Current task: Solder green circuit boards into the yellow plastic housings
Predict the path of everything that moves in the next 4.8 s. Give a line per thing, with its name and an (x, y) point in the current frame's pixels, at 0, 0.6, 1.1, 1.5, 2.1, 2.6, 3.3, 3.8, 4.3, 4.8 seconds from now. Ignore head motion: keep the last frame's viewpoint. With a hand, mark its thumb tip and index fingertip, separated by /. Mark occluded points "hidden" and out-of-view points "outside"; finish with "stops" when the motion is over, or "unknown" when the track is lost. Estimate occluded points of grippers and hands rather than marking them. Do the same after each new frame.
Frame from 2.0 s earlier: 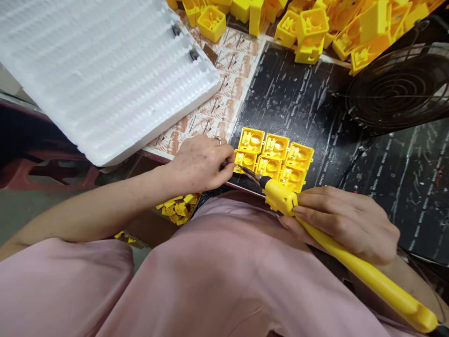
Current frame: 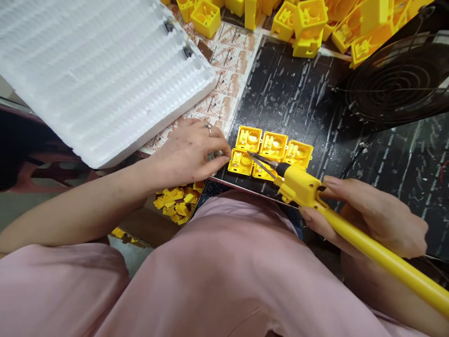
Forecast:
yellow soldering iron: hidden (316, 225) (321, 229) (340, 209) (333, 200) (352, 213) (371, 186) (371, 199) (343, 200) outside
green and brown circuit board: (204, 49) (204, 49) (204, 49) (204, 49) (195, 51) outside (295, 159) (301, 169) (282, 172) (229, 130)
left hand: (227, 155)/(224, 160) (230, 150)/(225, 155) (232, 150)/(225, 155) (230, 125)/(225, 131) (202, 68)/(200, 63) outside (282, 146)/(288, 123) (306, 165)/(293, 180) (310, 152)/(276, 153) (233, 128)/(234, 130)

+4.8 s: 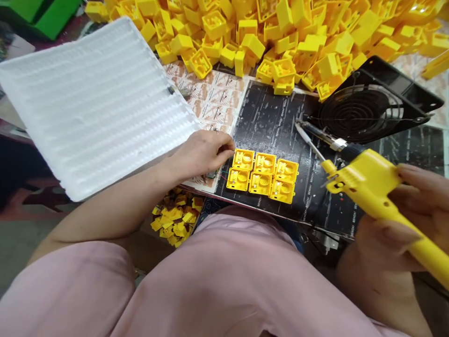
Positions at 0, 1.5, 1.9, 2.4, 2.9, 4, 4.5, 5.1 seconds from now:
yellow soldering iron: (396, 223) (323, 208) (326, 207) (328, 208) (313, 213) hidden hidden (337, 194)
green and brown circuit board: (226, 153) (226, 152) hidden hidden hidden hidden (217, 162) (217, 162)
green and brown circuit board: hidden (186, 94) (186, 94) (186, 94) (186, 94) (186, 94) (209, 110) (261, 144)
left hand: (229, 151)/(230, 152) (232, 152)/(233, 150) (233, 153)/(234, 149) (228, 157)/(230, 161) (234, 159)/(228, 165) (236, 161)/(231, 165) (190, 91)/(185, 89) (279, 131)/(258, 130)
right hand: (367, 208)/(394, 164) (288, 191)/(312, 168) (291, 192)/(312, 169) (293, 194)/(309, 171) (274, 200)/(290, 201) unknown

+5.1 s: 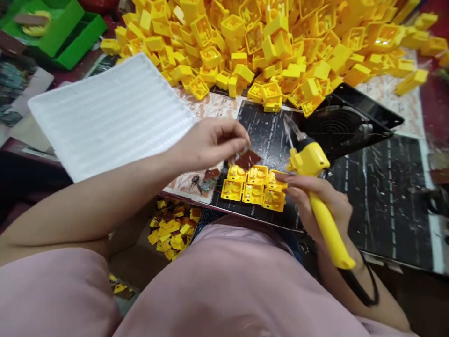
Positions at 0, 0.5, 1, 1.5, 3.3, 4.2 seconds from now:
yellow soldering iron: (317, 201) (348, 215) (320, 224) (319, 215) (331, 221) (333, 222)
green and brown circuit board: (248, 159) (287, 203) (278, 211) (280, 202) hidden hidden
left hand: (262, 148)/(246, 147) (262, 183)/(255, 169) (301, 205)/(289, 203) (287, 185)/(283, 183) (249, 172)/(242, 177) (248, 165)/(244, 167)
right hand: (281, 190)/(282, 182) (289, 204)/(321, 192) (272, 212)/(296, 207) (273, 207)/(298, 204) (294, 209)/(305, 214) (300, 206)/(312, 209)

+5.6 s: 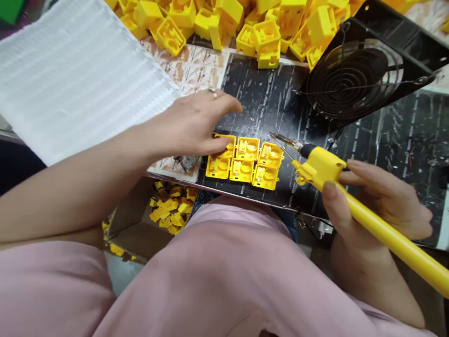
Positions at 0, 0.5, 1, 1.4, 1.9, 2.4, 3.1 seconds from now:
yellow soldering iron: hidden (374, 220) (379, 212) (386, 209) (383, 205) (371, 214) (375, 216)
group of three yellow housings: (229, 154) (203, 160) hidden hidden hidden hidden hidden
green circuit board: (187, 162) (166, 157) hidden hidden hidden hidden hidden
yellow plastic housing: (267, 35) (267, 35) (267, 35) (268, 25) (227, 120) (217, 160) (219, 174)
yellow plastic housing: (247, 39) (247, 39) (247, 39) (242, 74) (236, 113) (231, 115) (252, 143)
yellow plastic housing: (269, 58) (269, 58) (269, 58) (272, 47) (265, 69) stops
left hand: (224, 140)/(237, 120) (177, 165)/(196, 150) unknown

